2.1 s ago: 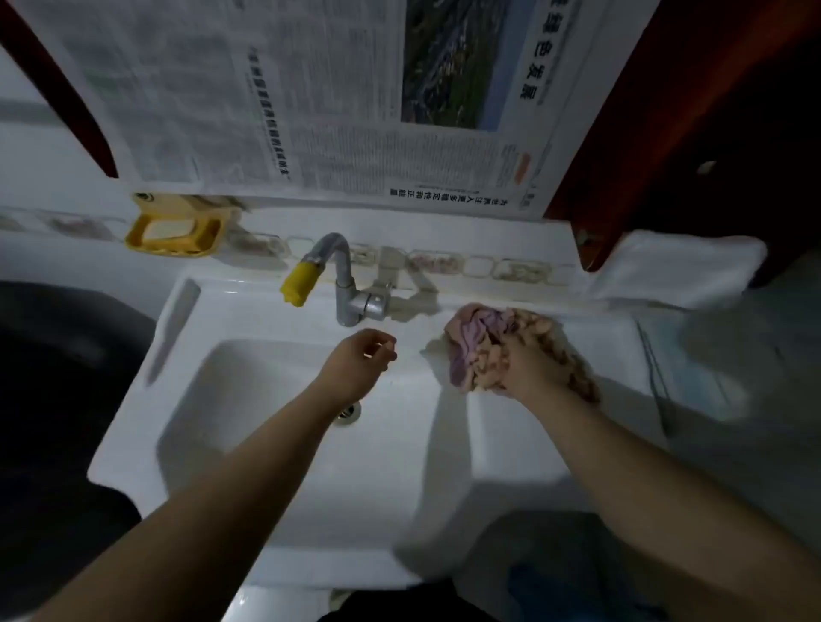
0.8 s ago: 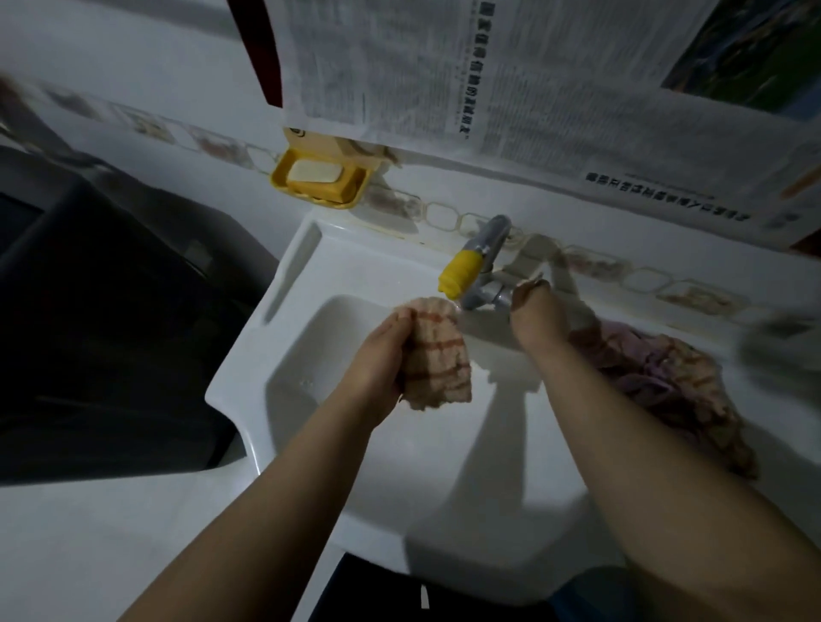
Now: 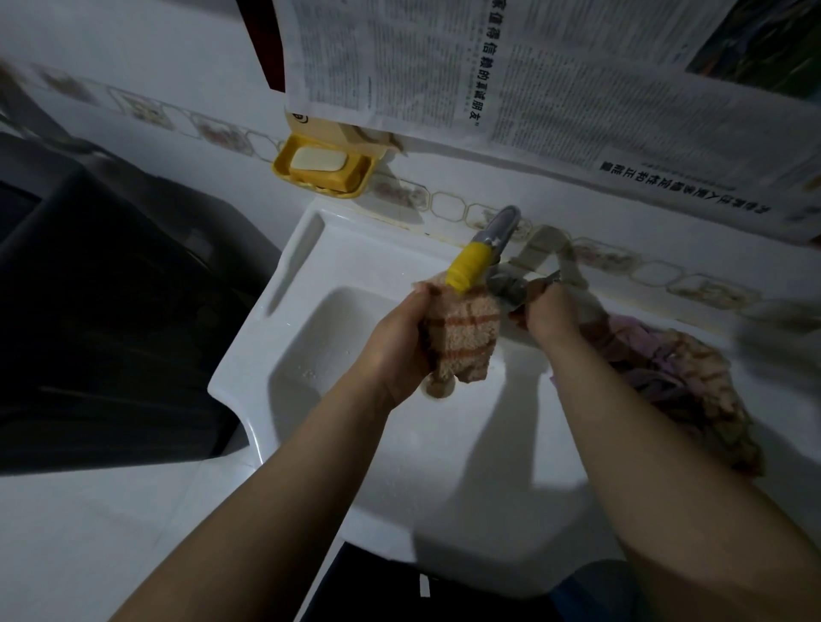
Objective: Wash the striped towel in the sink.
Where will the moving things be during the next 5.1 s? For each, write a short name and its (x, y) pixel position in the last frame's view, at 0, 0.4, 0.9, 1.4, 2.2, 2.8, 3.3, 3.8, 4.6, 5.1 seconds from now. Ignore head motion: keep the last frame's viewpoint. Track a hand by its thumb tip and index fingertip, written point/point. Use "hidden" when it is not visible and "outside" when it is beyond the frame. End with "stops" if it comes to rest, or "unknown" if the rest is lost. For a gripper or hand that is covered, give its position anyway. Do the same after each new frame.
peach striped towel: (462, 333) (432, 362) (465, 343) (440, 317) (439, 369) (437, 381) (439, 349) (437, 366) (458, 361) (451, 364)
left hand: (422, 284)/(459, 291) (441, 289)/(447, 322) (434, 297)/(450, 312) (421, 276)/(413, 299) (416, 267)/(431, 296) (431, 285)/(453, 307) (421, 293)/(438, 308) (410, 281)/(436, 316) (436, 292)/(448, 314) (427, 281)/(435, 309)
right hand: (526, 284)/(514, 296) (444, 293)/(441, 325) (457, 291)/(453, 298) (453, 288)/(450, 301) (414, 275)/(425, 322) (432, 277)/(437, 316) (427, 287)/(427, 328) (423, 291)/(428, 325) (447, 284)/(438, 325) (430, 279)/(437, 317)

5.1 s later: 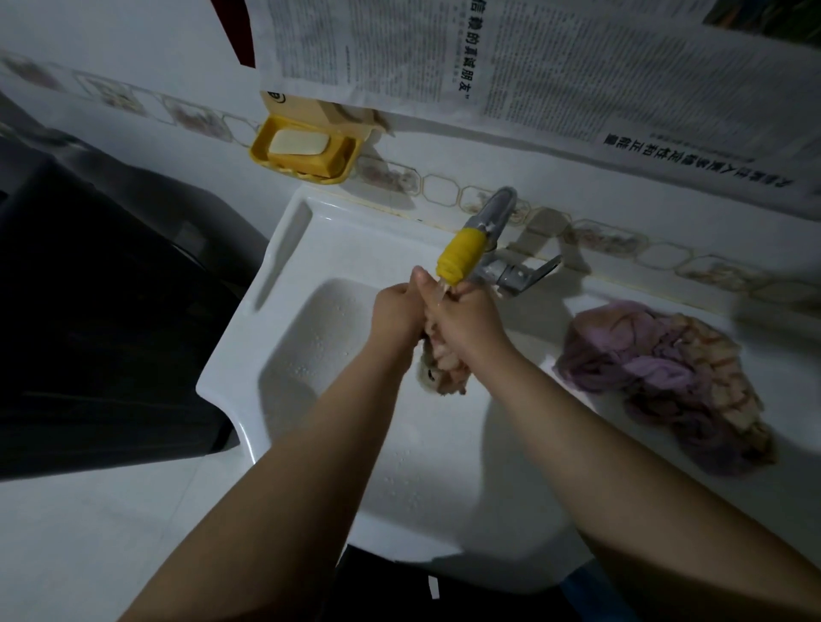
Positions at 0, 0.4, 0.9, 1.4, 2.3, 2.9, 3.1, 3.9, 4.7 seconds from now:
peach striped towel: (446, 359) (445, 351) (444, 325) (426, 342) (451, 353) (441, 370) (430, 364) (444, 388) (444, 341)
left hand: (420, 271)/(429, 301) (433, 290)/(449, 312) (407, 262)/(415, 303) (421, 265)/(453, 321) (438, 277)/(455, 309) (442, 284)/(455, 315) (426, 281)/(426, 313) (429, 275)/(442, 297) (419, 275)/(413, 311)
right hand: (422, 269)/(430, 309) (433, 268)/(441, 295) (448, 297)/(442, 294) (435, 274)/(435, 290) (449, 267)/(451, 292) (449, 273)/(449, 282) (420, 294)/(433, 333) (429, 274)/(423, 308) (444, 284)/(439, 295)

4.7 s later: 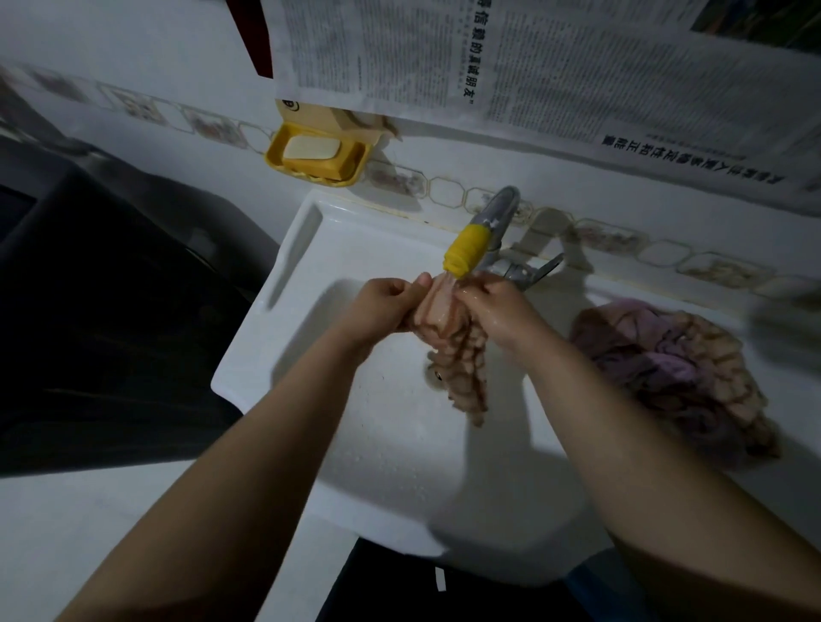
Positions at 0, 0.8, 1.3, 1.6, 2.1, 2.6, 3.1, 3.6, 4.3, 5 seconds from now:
peach striped towel: (452, 336) (459, 347) (440, 331) (439, 311) (448, 316) (454, 388) (442, 342) (430, 351) (427, 334) (443, 369)
left hand: (426, 272)/(421, 307) (433, 270)/(453, 295) (433, 249)/(450, 285) (445, 240)/(430, 282) (419, 287)/(433, 312) (436, 286)/(433, 297) (434, 274)/(463, 304) (395, 312)/(436, 329) (412, 286)/(420, 309) (425, 283)/(447, 310)
right hand: (451, 281)/(446, 291) (438, 253)/(449, 291) (434, 269)/(440, 293) (420, 293)/(425, 312) (480, 251)/(477, 264) (437, 273)/(429, 304) (445, 258)/(445, 284) (436, 352)/(428, 345) (438, 341)/(427, 328) (434, 270)/(434, 301)

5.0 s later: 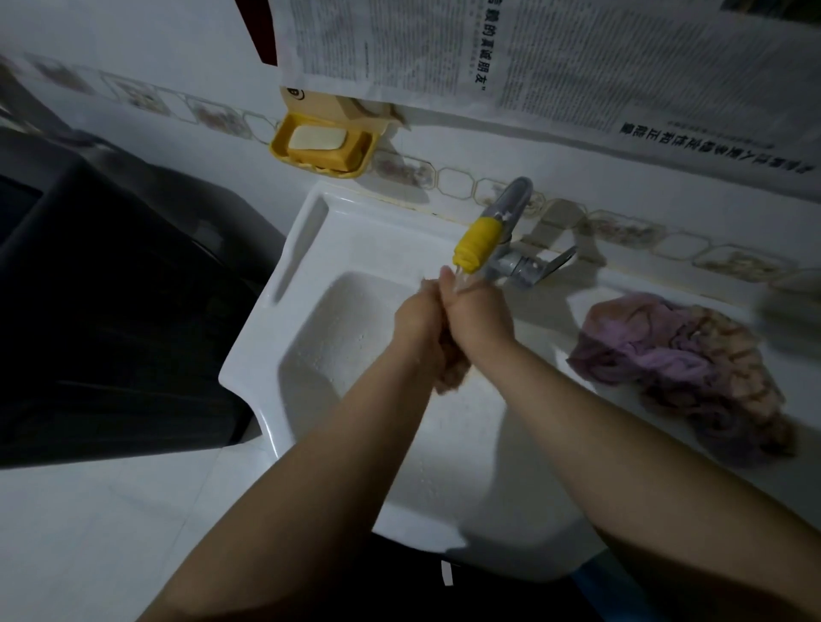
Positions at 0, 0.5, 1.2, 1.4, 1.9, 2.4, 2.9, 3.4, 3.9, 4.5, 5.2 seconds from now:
peach striped towel: (452, 364) (428, 319) (430, 343) (458, 352) (444, 352) (446, 323) (450, 320) (450, 358) (453, 340) (444, 342) (432, 359)
left hand: (434, 276)/(456, 304) (434, 283)/(433, 301) (390, 270)/(419, 291) (434, 262)/(458, 291) (438, 276)/(460, 308) (429, 300)/(444, 303) (424, 277)/(445, 298) (454, 286)/(468, 294) (448, 282)/(476, 310) (419, 369)/(425, 394) (395, 279)/(433, 302)
right hand: (443, 263)/(442, 295) (442, 292)/(449, 297) (412, 272)/(427, 300) (440, 241)/(451, 278) (439, 263)/(444, 301) (445, 287)/(450, 306) (463, 264)/(466, 290) (452, 259)/(444, 290) (460, 266)/(458, 296) (518, 242)/(503, 252) (446, 374)/(439, 361)

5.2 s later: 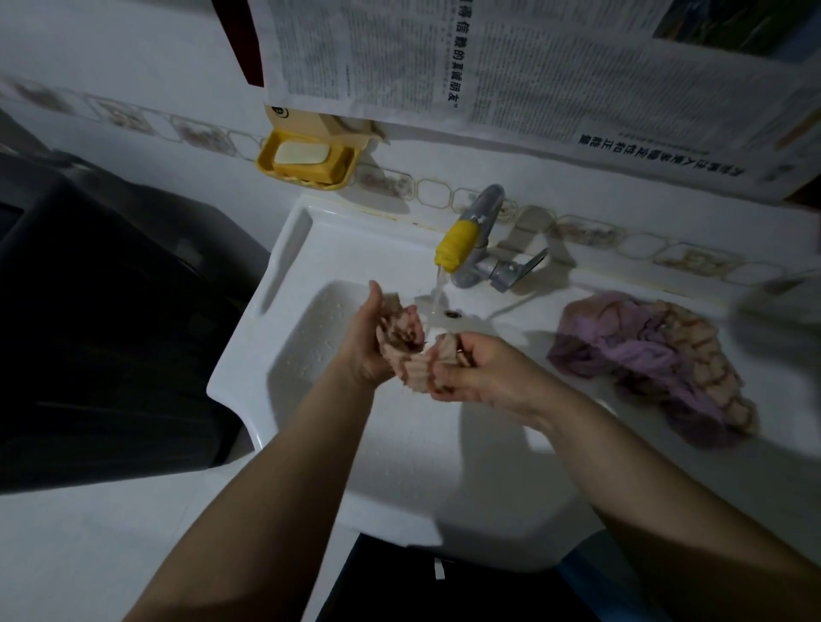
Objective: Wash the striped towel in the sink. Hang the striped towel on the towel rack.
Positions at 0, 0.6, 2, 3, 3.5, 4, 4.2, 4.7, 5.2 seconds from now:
peach striped towel: (418, 357) (434, 351) (444, 369) (443, 376) (463, 385) (476, 385) (454, 366) (316, 293) (231, 228)
left hand: (379, 283)/(417, 303) (460, 359)/(465, 350) (427, 371)/(411, 378) (432, 390)/(426, 370) (483, 367)/(490, 342) (507, 355)/(495, 340) (480, 324)/(475, 319) (296, 306)/(307, 248) (214, 175)/(226, 172)
right hand: (432, 369)/(425, 358) (504, 277)/(530, 247) (432, 375)/(443, 353) (457, 360)/(454, 350) (437, 408)/(469, 409) (428, 410)/(487, 424) (407, 404)/(465, 403) (318, 284)/(311, 294) (239, 147)/(254, 181)

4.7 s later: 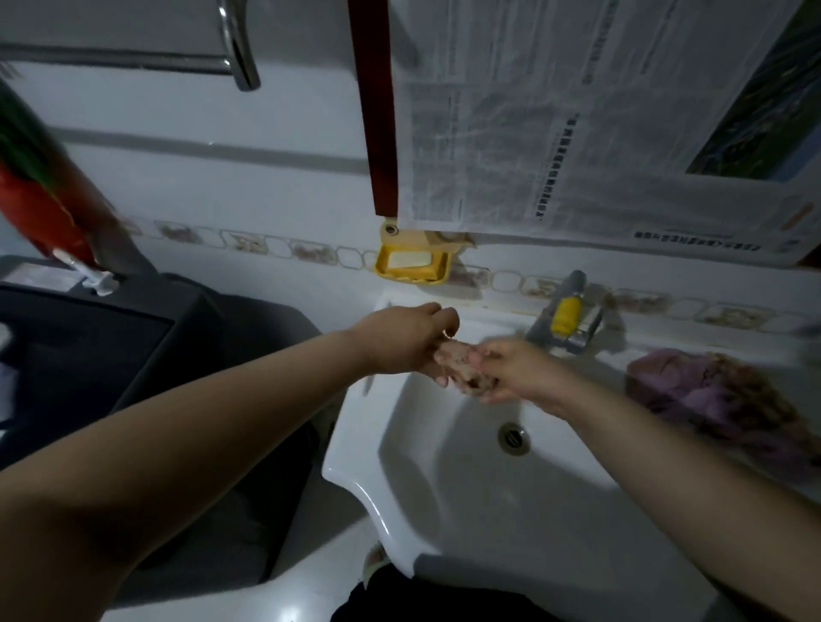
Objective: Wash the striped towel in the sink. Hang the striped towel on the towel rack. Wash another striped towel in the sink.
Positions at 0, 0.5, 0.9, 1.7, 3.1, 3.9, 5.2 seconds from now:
peach striped towel: (463, 364) (412, 317) (382, 304) (208, 169) (124, 101) hidden hidden
peach striped towel: (761, 401) (761, 401) (761, 401) (761, 401) (761, 401) (761, 401) (570, 447)
left hand: (450, 376)/(447, 330) (400, 280)/(404, 278) (381, 203)/(384, 230) (83, 110)/(90, 135) (173, 97)/(157, 62) (590, 413)/(578, 413) (613, 376)/(627, 393)
right hand: (469, 356)/(460, 365) (429, 261)/(432, 283) (372, 236)/(393, 233) (241, 59)/(266, 73) (245, 111)/(212, 76) (655, 412)/(648, 410) (626, 370)/(617, 370)

